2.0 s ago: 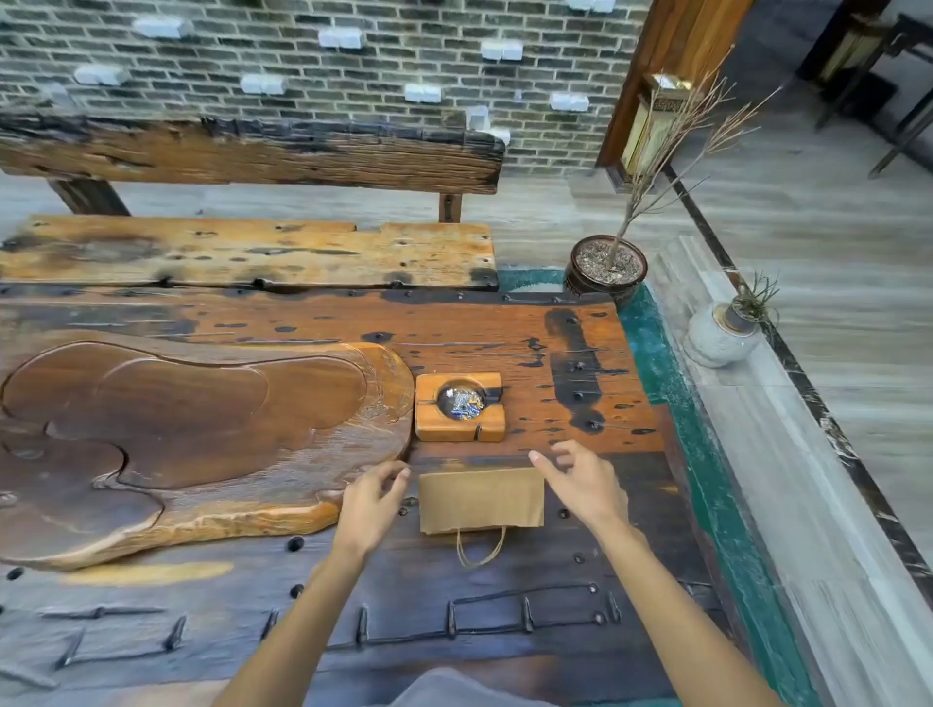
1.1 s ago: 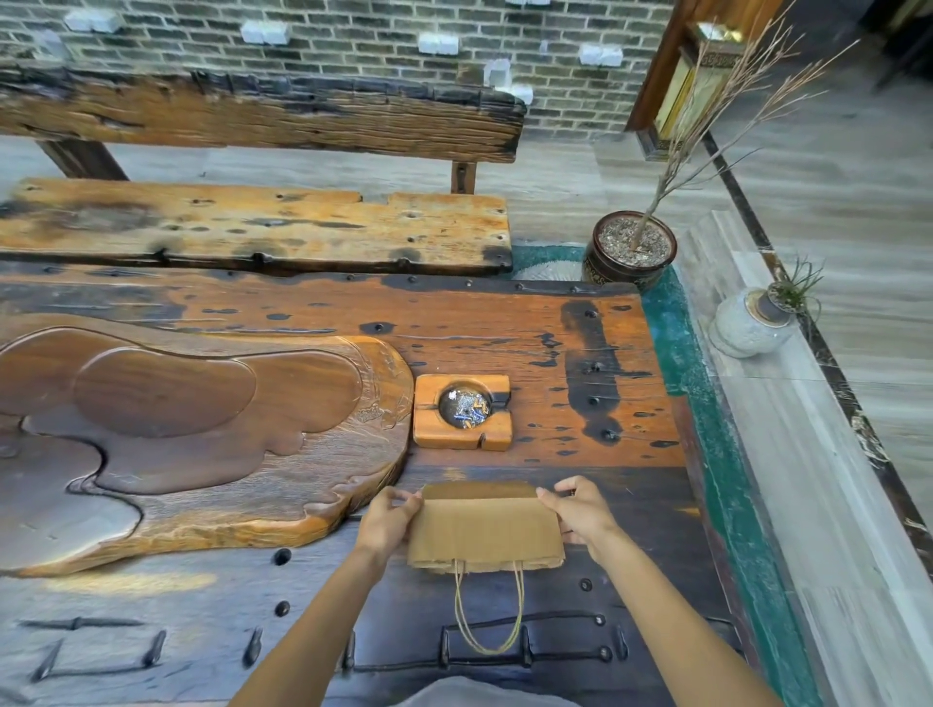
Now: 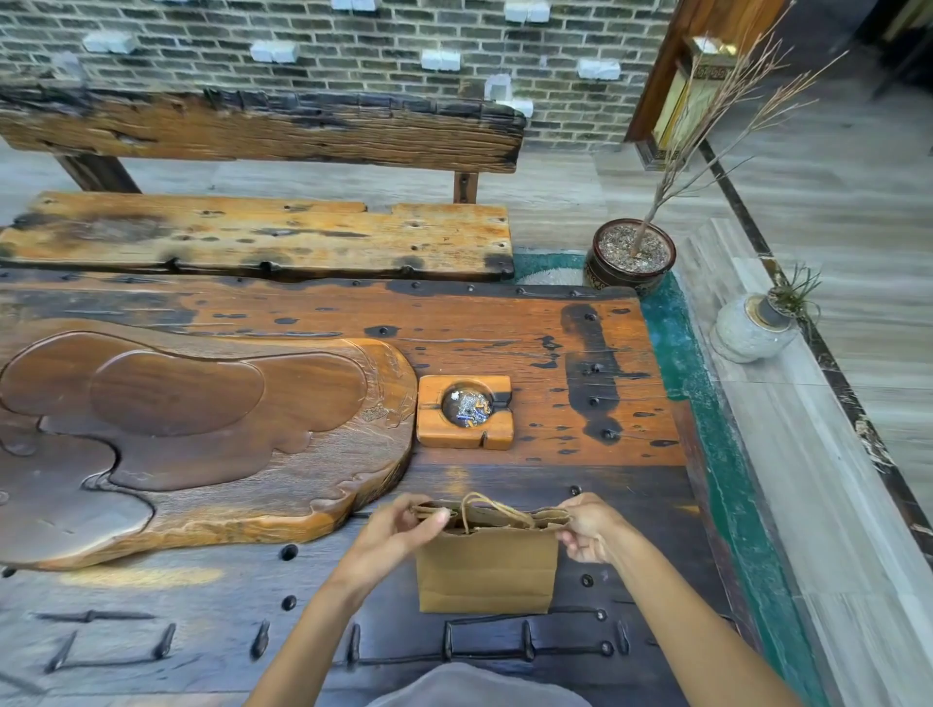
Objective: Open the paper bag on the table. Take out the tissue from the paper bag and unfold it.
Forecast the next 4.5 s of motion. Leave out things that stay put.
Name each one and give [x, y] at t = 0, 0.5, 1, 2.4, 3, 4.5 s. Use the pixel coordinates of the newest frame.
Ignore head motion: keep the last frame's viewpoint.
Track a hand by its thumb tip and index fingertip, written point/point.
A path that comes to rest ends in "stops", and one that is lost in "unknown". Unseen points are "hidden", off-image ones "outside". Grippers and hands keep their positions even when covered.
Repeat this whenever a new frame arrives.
brown paper bag: [487, 560] [489, 559] [489, 563] [496, 553] [496, 549] [537, 535]
left hand: [443, 504]/[440, 513] [445, 506]/[421, 525] [446, 507]/[431, 510] [467, 521]/[439, 517] [442, 503]/[439, 520] [434, 554]/[461, 501]
right hand: [571, 522]/[555, 524] [565, 516]/[560, 528] [537, 503]/[521, 506] [510, 547]/[483, 521] [505, 537]/[490, 514] [533, 538]/[530, 514]

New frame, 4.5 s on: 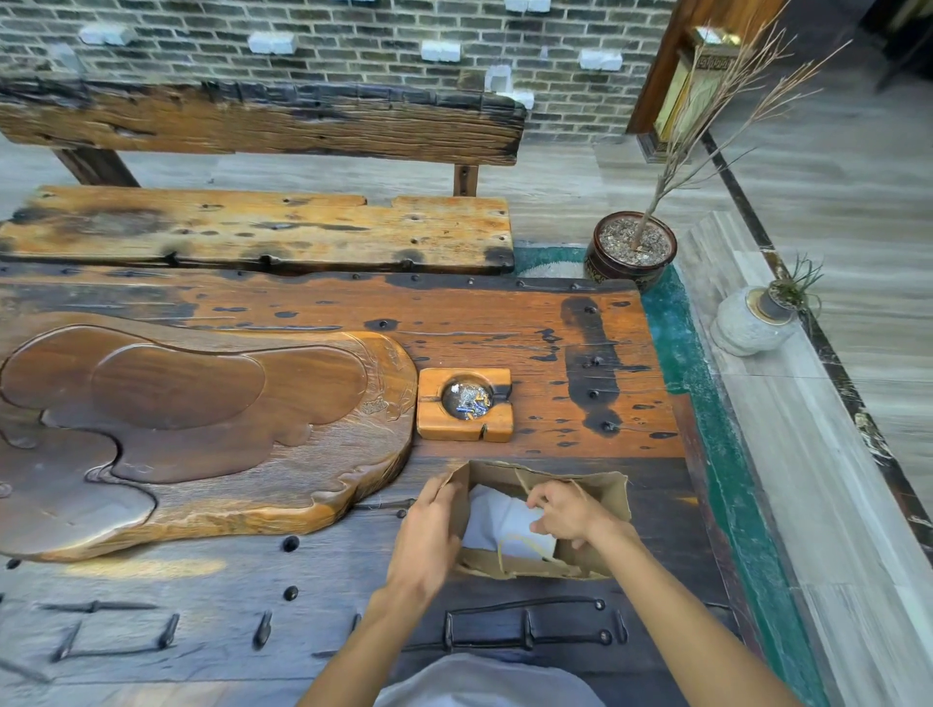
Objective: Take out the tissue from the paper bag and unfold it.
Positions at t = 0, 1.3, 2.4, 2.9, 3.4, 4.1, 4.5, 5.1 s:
white tissue: [504, 525] [507, 534] [514, 525] [534, 521] [582, 502] [556, 452] [457, 462] [412, 442]
left hand: [434, 544]/[462, 492] [485, 561]/[465, 465] [473, 538]/[460, 472] [475, 527]/[471, 471] [483, 502]/[497, 475] [496, 412]/[538, 419] [422, 408]/[449, 390] [376, 389]/[407, 381]
right hand: [533, 528]/[530, 505] [521, 512]/[522, 502] [536, 529]/[541, 515] [539, 518]/[554, 524] [594, 495]/[571, 469] [589, 477]/[543, 370] [499, 464]/[474, 377] [474, 417]/[466, 387]

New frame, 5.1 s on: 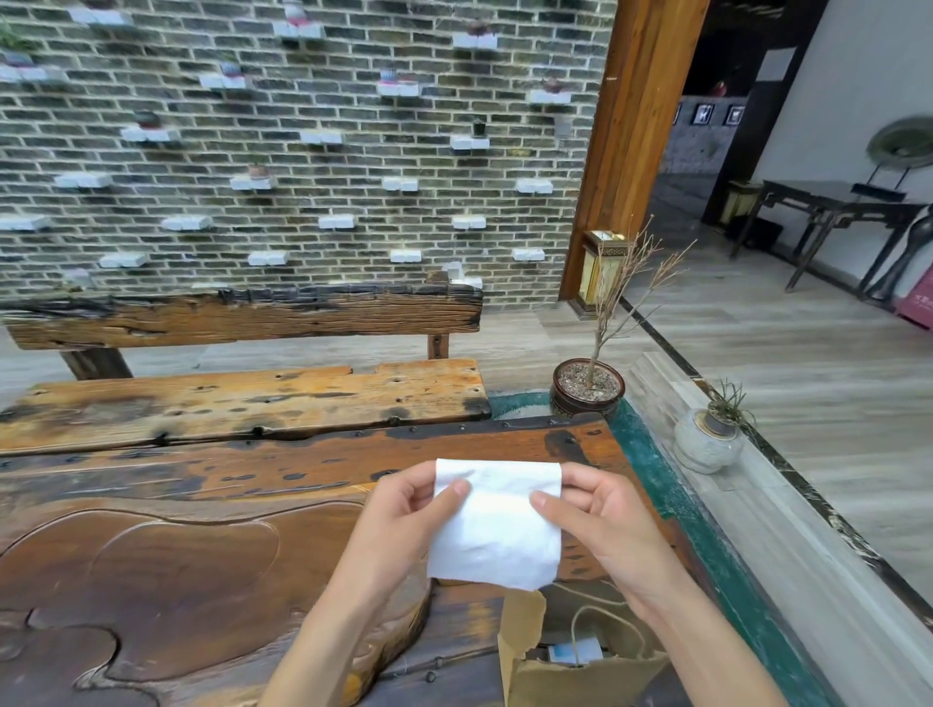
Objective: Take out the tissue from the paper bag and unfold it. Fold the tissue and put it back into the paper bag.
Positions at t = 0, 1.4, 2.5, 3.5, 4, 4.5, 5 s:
white tissue: [496, 522] [487, 493] [484, 488] [501, 473] [497, 478] [513, 494] [588, 521]
left hand: [466, 485]/[486, 477] [415, 490]/[445, 486] [456, 440]/[460, 457] [492, 455]/[491, 454] [473, 446]/[479, 470] [483, 466]/[483, 495] [491, 512]/[510, 527]
right hand: [535, 498]/[523, 479] [533, 460]/[524, 459] [523, 444]/[502, 463] [535, 454]/[525, 462] [526, 442]/[521, 489] [514, 473]/[488, 480] [592, 509]/[574, 515]

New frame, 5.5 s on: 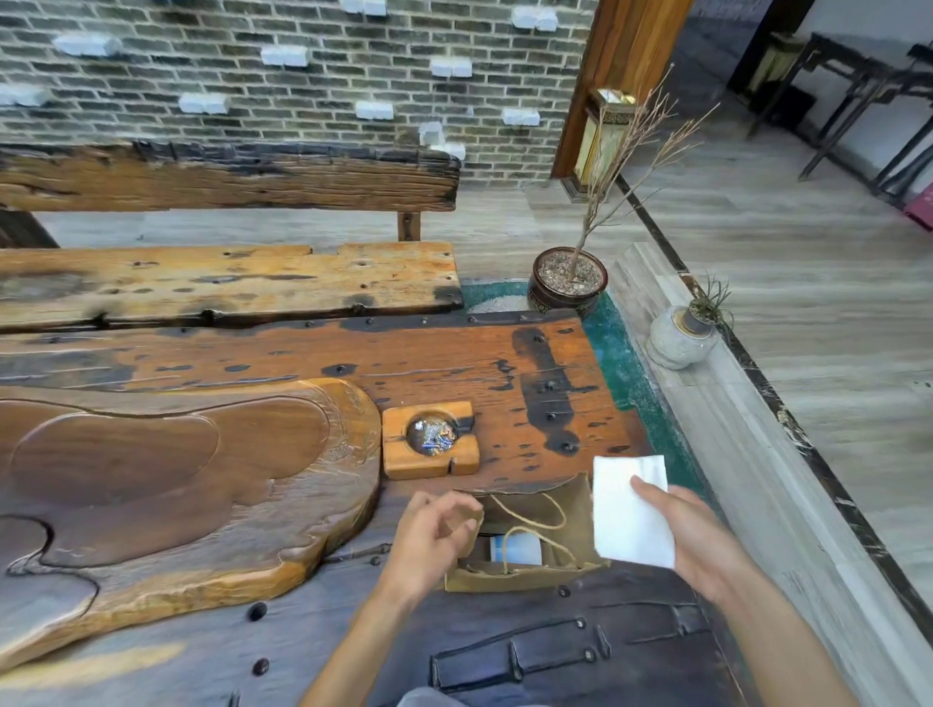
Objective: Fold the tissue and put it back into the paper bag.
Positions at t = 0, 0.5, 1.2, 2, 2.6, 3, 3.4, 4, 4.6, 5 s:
brown paper bag: [526, 541] [526, 534] [525, 529] [522, 529] [516, 530] [517, 533] [523, 520] [526, 521] [527, 524] [534, 522]
white tissue: [633, 510] [574, 529] [506, 536] [482, 549] [468, 556] [472, 548] [491, 537] stops
blue and white paper cup: [516, 548] [516, 548] [516, 548] [516, 548] [516, 548] [516, 548] [520, 540] [519, 540] [512, 535] [521, 516]
left hand: [474, 522]/[488, 513] [475, 547]/[481, 486] [459, 554]/[457, 480] [459, 552]/[454, 475] [454, 546]/[449, 471] [454, 544]/[446, 471] [463, 539]/[454, 465] [457, 536]/[451, 466] [453, 535]/[444, 470] [461, 531]/[451, 468]
right hand: [628, 476]/[625, 486] [568, 495]/[569, 511] [500, 521]/[499, 526] unknown

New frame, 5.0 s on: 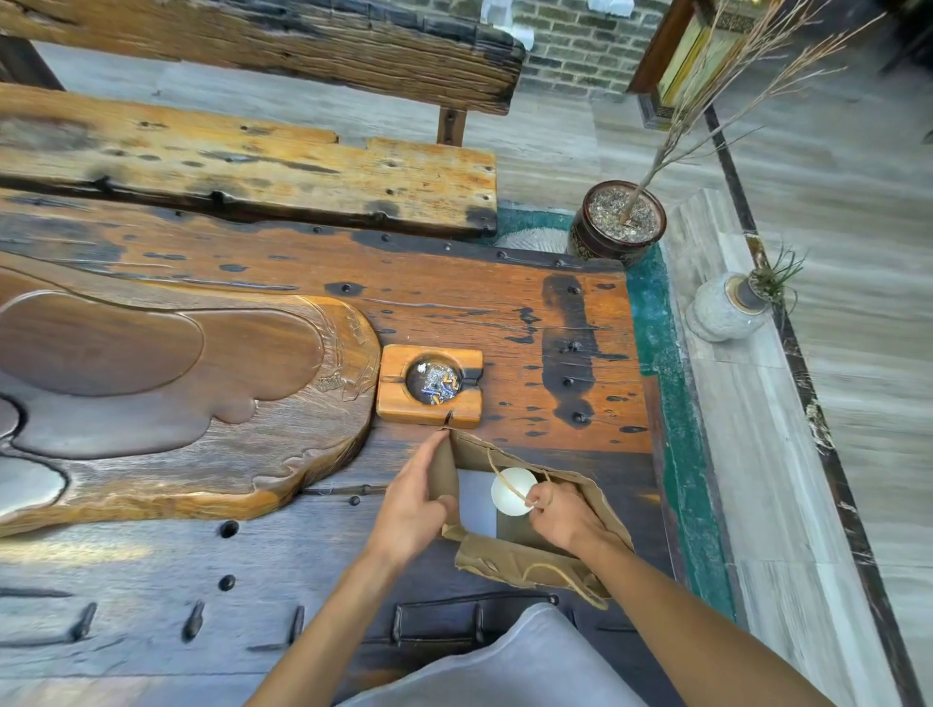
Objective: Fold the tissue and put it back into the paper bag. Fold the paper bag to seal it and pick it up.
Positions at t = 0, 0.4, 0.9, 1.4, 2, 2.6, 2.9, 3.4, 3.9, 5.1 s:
brown paper bag: [528, 518] [535, 515] [535, 519] [546, 515] [557, 520] [543, 511] [535, 516] [531, 517] [526, 525] [522, 518]
blue and white paper cup: [515, 491] [523, 513] [523, 511] [532, 516] [532, 514] [532, 514] [532, 514] hidden hidden hidden
left hand: [444, 510]/[445, 435] [453, 499]/[456, 427] [451, 504]/[454, 432] [458, 514]/[466, 438] [472, 494]/[475, 431] [442, 443]/[452, 463] [456, 444]/[467, 469] [464, 489]/[468, 481] [468, 515]/[476, 498] [500, 496]/[492, 495]
right hand: [537, 515]/[528, 511] [551, 518]/[548, 533] [546, 519]/[542, 527] [551, 519]/[544, 504] [651, 511]/[640, 514] [625, 466]/[597, 495] [610, 458]/[574, 507] [588, 514]/[586, 501] [583, 519]/[581, 510] [554, 504]/[552, 511]

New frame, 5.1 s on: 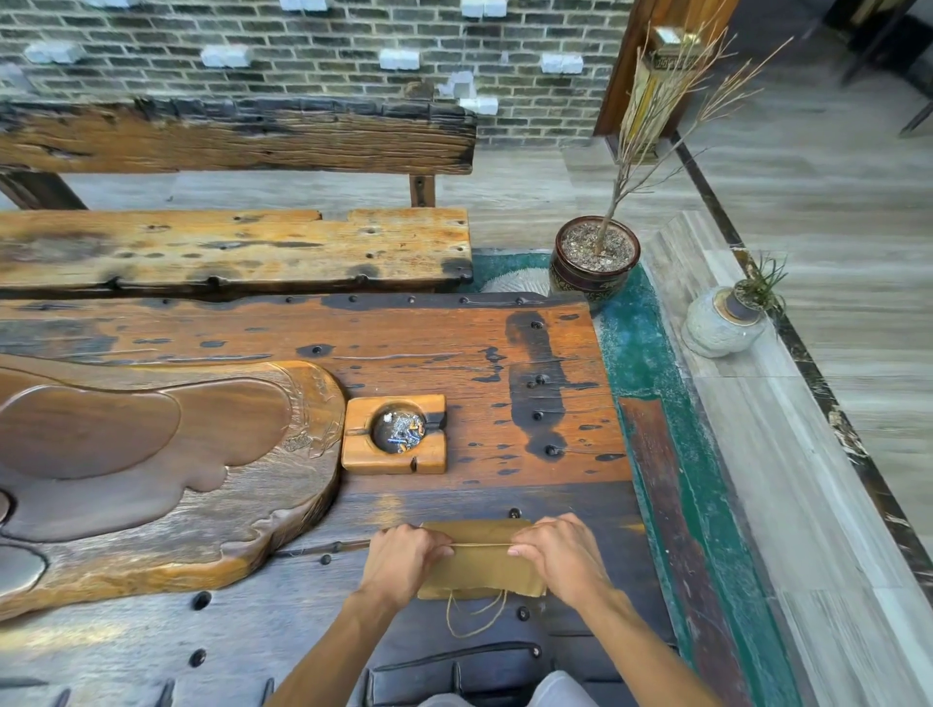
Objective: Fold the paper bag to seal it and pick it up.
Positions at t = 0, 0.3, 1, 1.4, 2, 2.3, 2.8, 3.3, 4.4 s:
brown paper bag: [478, 560] [480, 560] [477, 559] [475, 538] [445, 424] [433, 362] [195, 339] outside hidden
left hand: [453, 539]/[449, 539] [445, 541]/[445, 541] [424, 571]/[431, 554] [417, 541]/[412, 553] [368, 399]/[311, 428] [317, 301]/[314, 316] outside outside unknown
right hand: [504, 541]/[513, 550] [526, 550]/[534, 555] [528, 568]/[524, 544] [530, 532]/[525, 518] [531, 393]/[532, 388] [550, 306]/[605, 339] [448, 178]/[495, 257] outside unknown

